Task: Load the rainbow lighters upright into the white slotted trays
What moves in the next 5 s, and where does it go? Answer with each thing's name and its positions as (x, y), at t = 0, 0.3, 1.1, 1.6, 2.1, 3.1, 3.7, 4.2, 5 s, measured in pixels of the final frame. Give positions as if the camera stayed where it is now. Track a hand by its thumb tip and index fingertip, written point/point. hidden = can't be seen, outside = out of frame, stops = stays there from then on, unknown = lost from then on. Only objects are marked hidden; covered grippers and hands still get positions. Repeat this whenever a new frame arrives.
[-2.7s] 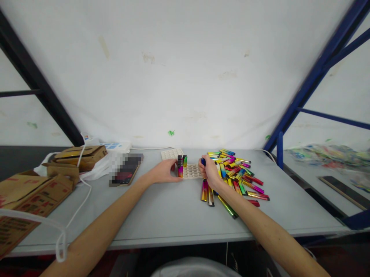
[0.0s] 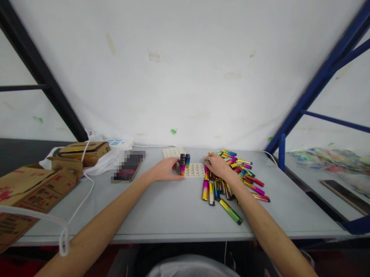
silver and gold lighter: hidden (210, 157) (210, 147) (212, 148) (209, 151) (207, 160) (201, 159) (192, 163) (187, 162)
left hand: (183, 178)/(179, 169) (183, 178)/(178, 169) (185, 175)/(184, 155) (187, 169)/(189, 155) (183, 177)/(183, 157) (184, 178)/(179, 167) stops
right hand: (205, 162)/(204, 161) (207, 161)/(204, 159) (208, 149)/(206, 147) (211, 148)/(208, 146) (208, 149)/(208, 150) (205, 153)/(210, 163) (199, 155)/(195, 160) (191, 162)/(193, 165) (218, 155)/(214, 149)

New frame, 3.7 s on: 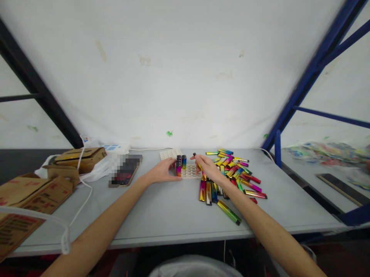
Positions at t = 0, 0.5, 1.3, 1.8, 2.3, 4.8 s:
silver and gold lighter: (197, 160) (188, 164) (184, 164) stops
green and gold lighter: (212, 153) (212, 153) (212, 153) (212, 154) (215, 142) (197, 162)
right hand: (194, 156)/(192, 161) (188, 163)/(190, 166) (215, 155)/(211, 149) (210, 157)/(210, 157) (215, 143)/(213, 143) (194, 154)/(191, 165)

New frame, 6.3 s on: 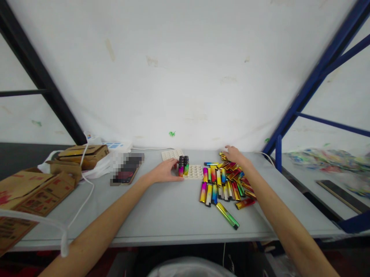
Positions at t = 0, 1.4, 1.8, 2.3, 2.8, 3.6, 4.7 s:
blue and gold lighter: (225, 153) (210, 147) (206, 157) (209, 161) (210, 162) (202, 163) (188, 168)
right hand: (224, 151)/(225, 149) (209, 148)/(207, 144) (205, 153)/(203, 159) (207, 151)/(210, 165) (208, 155)/(210, 166) (200, 156)/(196, 163) (187, 171)/(191, 172)

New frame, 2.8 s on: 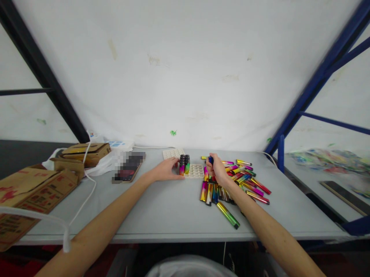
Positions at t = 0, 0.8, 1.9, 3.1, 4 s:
blue and gold lighter: (211, 161) (203, 162) (188, 167) (185, 169) (185, 169)
right hand: (209, 154)/(211, 164) (201, 154)/(197, 162) (188, 170)/(191, 170) (206, 152)/(209, 150) (205, 149)/(211, 163)

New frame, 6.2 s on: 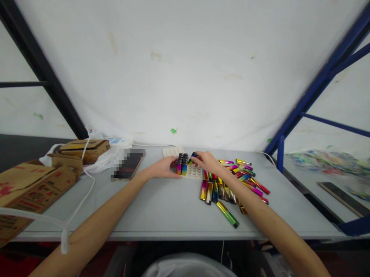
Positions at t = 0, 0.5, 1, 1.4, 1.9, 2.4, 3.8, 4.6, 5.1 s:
magenta and gold lighter: (226, 162) (226, 162) (225, 159) (224, 147) (210, 150) (203, 160) (207, 164) (197, 160) (194, 161)
right hand: (190, 158)/(195, 162) (189, 163)/(190, 162) (224, 160)/(222, 160) (221, 149)/(220, 150) (206, 150)/(213, 147) (201, 156)/(197, 153) (204, 154)/(207, 167) (195, 160)/(196, 162) (194, 162)/(192, 162)

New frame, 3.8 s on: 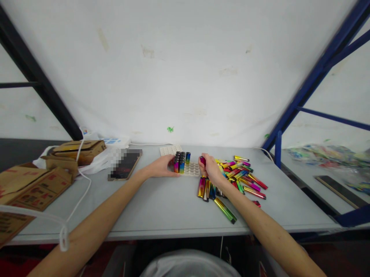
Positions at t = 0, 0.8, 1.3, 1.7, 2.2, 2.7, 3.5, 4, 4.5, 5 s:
magenta and gold lighter: (203, 162) (193, 158) (190, 159) stops
red and gold lighter: (257, 204) (257, 204) (257, 204) (257, 204) (257, 204) (250, 206) (228, 154) (205, 153) (205, 159) (206, 161)
right hand: (200, 152)/(204, 165) (192, 158)/(193, 160) (190, 160)/(189, 160) (190, 158)/(193, 159) (215, 136)/(213, 143) (251, 206)/(246, 199) (226, 147)/(222, 155) (203, 150)/(198, 153) (198, 154)/(201, 164) (199, 159)/(205, 169)

